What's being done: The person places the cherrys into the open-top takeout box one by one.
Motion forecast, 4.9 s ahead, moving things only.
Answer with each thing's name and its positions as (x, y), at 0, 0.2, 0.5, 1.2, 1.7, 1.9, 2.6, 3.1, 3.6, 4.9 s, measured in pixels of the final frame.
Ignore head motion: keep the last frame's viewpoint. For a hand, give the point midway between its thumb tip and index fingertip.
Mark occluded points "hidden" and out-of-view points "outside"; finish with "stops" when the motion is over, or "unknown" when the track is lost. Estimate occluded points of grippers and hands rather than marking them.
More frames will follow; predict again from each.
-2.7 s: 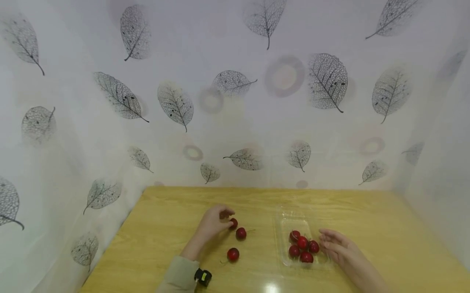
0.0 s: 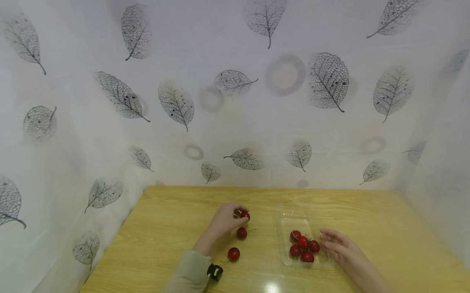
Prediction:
red cherry: (245, 216) (249, 216) (256, 214) (274, 216) (286, 219) (289, 220) (291, 229) (289, 230) stops
left hand: (248, 217) (252, 216) (259, 214) (278, 217) (289, 220) (292, 222) (295, 231) (294, 230) (294, 228) (281, 222)

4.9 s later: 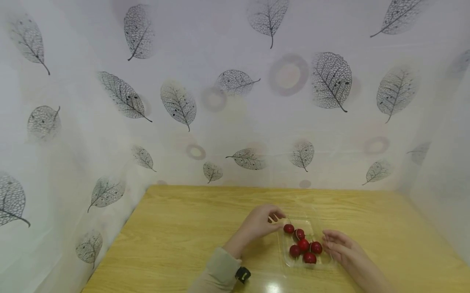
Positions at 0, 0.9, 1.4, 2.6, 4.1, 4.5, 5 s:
left hand: (283, 223) (266, 221) (256, 224) (244, 232) (245, 234) (244, 232) (247, 230)

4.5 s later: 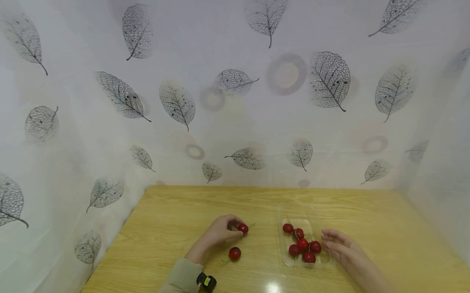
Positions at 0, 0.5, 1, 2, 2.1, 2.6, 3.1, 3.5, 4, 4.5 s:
red cherry: (243, 230) (245, 227) (250, 223) (268, 217) (271, 218) (285, 221) (299, 226) (306, 229) (306, 235) (306, 234)
left hand: (243, 231) (246, 230) (251, 226) (268, 220) (272, 221) (286, 225) (298, 228) (306, 232) stops

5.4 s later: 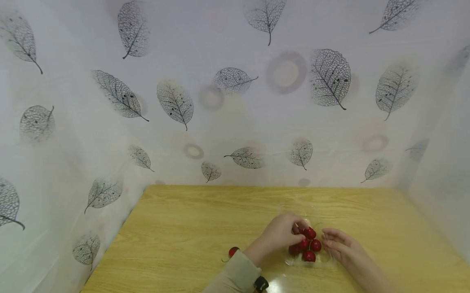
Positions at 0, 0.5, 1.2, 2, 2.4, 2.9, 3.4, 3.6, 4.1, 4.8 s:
left hand: (306, 235) (302, 231) (292, 228) (279, 225) (269, 224) (259, 226) (251, 231) (248, 232) (241, 236) (238, 247)

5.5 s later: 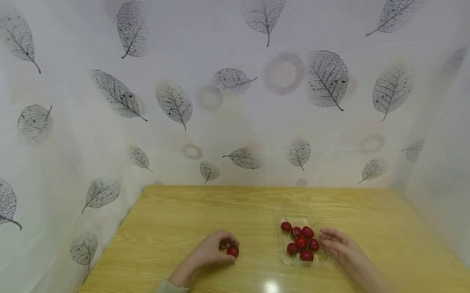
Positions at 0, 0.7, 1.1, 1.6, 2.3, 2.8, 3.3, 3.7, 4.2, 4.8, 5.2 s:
red cherry: (233, 251) (233, 251) (233, 246) (239, 241) (258, 231) (273, 223) (284, 221) (294, 220) (300, 223) stops
left hand: (237, 254) (237, 253) (237, 250) (242, 243) (261, 233) (277, 225) (287, 222) (297, 222) (304, 224) stops

